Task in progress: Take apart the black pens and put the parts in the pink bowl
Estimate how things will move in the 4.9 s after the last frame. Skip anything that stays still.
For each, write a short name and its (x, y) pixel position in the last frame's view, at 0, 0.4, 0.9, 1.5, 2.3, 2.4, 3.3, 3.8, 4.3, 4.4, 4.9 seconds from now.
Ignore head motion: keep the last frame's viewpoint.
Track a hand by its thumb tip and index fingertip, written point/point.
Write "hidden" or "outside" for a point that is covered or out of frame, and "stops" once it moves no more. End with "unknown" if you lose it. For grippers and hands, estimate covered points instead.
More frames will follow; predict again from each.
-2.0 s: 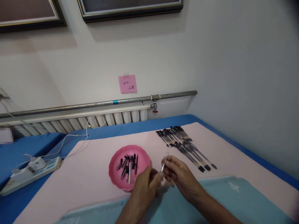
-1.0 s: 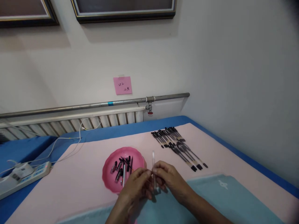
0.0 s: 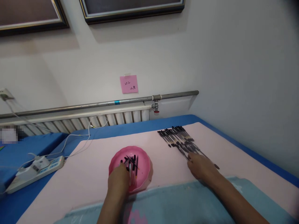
black pen: (188, 158) (178, 161) (164, 171) (162, 184) (160, 186) (159, 184) (159, 183) (158, 179) stops
pen cap: hidden (168, 149) (153, 156) (123, 161) hidden hidden hidden hidden hidden hidden hidden
left hand: (130, 170)/(127, 170) (138, 164)/(131, 162) (139, 159)/(139, 159) (125, 159)/(124, 164) (148, 161)/(150, 162) (147, 160)/(149, 162) (146, 160)/(149, 161) (133, 154)/(131, 164) (144, 162)/(146, 165) (150, 163)/(152, 166) (148, 159)/(148, 164)
right hand: (191, 160)/(188, 162) (183, 161)/(178, 162) (168, 172)/(164, 171) (165, 185)/(160, 185) (158, 182)/(156, 185) (158, 178)/(158, 190) (157, 174)/(154, 184) (158, 182)/(161, 181) (158, 176)/(160, 180) (157, 177)/(159, 183) (157, 178)/(159, 184)

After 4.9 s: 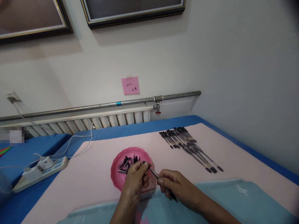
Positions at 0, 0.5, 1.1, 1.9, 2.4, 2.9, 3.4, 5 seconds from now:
black pen: (161, 181) (162, 177) (163, 169) (167, 164) (167, 164) (172, 159) (162, 170) (120, 167)
left hand: (150, 161)/(150, 166) (138, 162)/(134, 171) (157, 173)/(156, 181) (167, 180)/(161, 181) (165, 178)/(164, 185) (161, 175)/(162, 185) (146, 163)/(148, 167) (119, 152)/(122, 157)
right hand: (159, 180)/(161, 186) (161, 176)/(163, 181) (162, 167)/(165, 175) (166, 162)/(168, 170) (165, 163)/(167, 171) (170, 159)/(169, 161) (162, 172)/(164, 178) (184, 158)/(182, 161)

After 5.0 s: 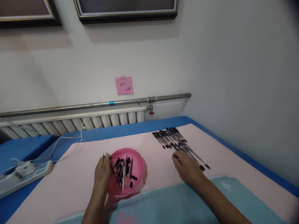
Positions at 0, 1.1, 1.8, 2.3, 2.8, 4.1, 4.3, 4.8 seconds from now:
black pen: hidden (157, 171) (153, 187) (152, 184) (148, 186) (148, 183) (150, 178) (149, 180)
pen cap: hidden (148, 155) (111, 161) hidden hidden hidden hidden hidden
left hand: (110, 153)/(114, 158) (122, 162)/(124, 164) (113, 154)/(114, 162) unknown
right hand: (175, 157)/(173, 160) (163, 174)/(157, 171) (155, 189)/(158, 192) (155, 185)/(154, 191) (150, 187)/(152, 192) (152, 187)/(155, 188) (151, 180)/(155, 184) (149, 180)/(154, 186)

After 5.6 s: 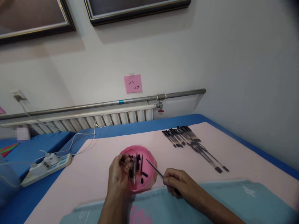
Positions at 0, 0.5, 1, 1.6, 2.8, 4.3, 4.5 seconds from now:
black pen: (163, 177) (166, 185) (169, 175) (169, 174) (171, 166) (162, 175) (136, 162)
black ink refill: hidden (135, 163) (135, 169) hidden hidden hidden hidden
left hand: (127, 153)/(126, 156) (127, 151)/(125, 158) (133, 152)/(133, 154) (136, 159)/(138, 157) (170, 175)/(167, 181) (166, 170)/(164, 178) (138, 159)/(139, 165)
right hand: (164, 180)/(167, 186) (166, 185)/(169, 189) (168, 173)/(171, 179) (167, 172)/(171, 179) (169, 163)/(172, 169) (163, 179)/(165, 184) (190, 155)/(187, 156)

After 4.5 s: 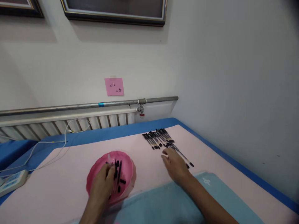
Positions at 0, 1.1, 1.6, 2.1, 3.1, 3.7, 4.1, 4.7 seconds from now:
black pen: hidden (170, 159) (148, 172) (141, 195) (139, 190) stops
pen cap: hidden (165, 152) (139, 156) (110, 164) hidden hidden hidden hidden
left hand: (114, 166)/(116, 172) (115, 179)/(113, 171) (118, 172)/(113, 167) (111, 159)/(113, 170) (127, 165)/(131, 165) stops
right hand: (164, 156)/(162, 157) (173, 160)/(171, 163) (150, 172)/(146, 170) (144, 197)/(142, 195) (141, 191)/(140, 197) (137, 191)/(140, 192) (137, 184)/(136, 197) (137, 182)/(134, 192)

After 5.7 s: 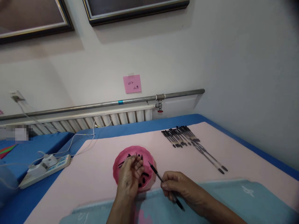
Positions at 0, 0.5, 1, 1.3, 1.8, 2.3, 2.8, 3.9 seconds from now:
black pen: (165, 185) (165, 185) (167, 174) (170, 165) (172, 164) (171, 165) (173, 163) (168, 173)
left hand: (137, 156)/(136, 156) (154, 161)/(151, 166) (143, 159)/(142, 160) (171, 182)/(163, 182) (167, 172)/(168, 184) (172, 178)/(167, 186) (165, 173)/(163, 181) (160, 161)/(162, 169)
right hand: (163, 185)/(165, 188) (162, 185)/(164, 189) (164, 170)/(168, 176) (168, 164)/(173, 169) (170, 164)/(171, 168) (170, 164)/(169, 166) (171, 164)/(169, 163) (164, 170)/(167, 171)

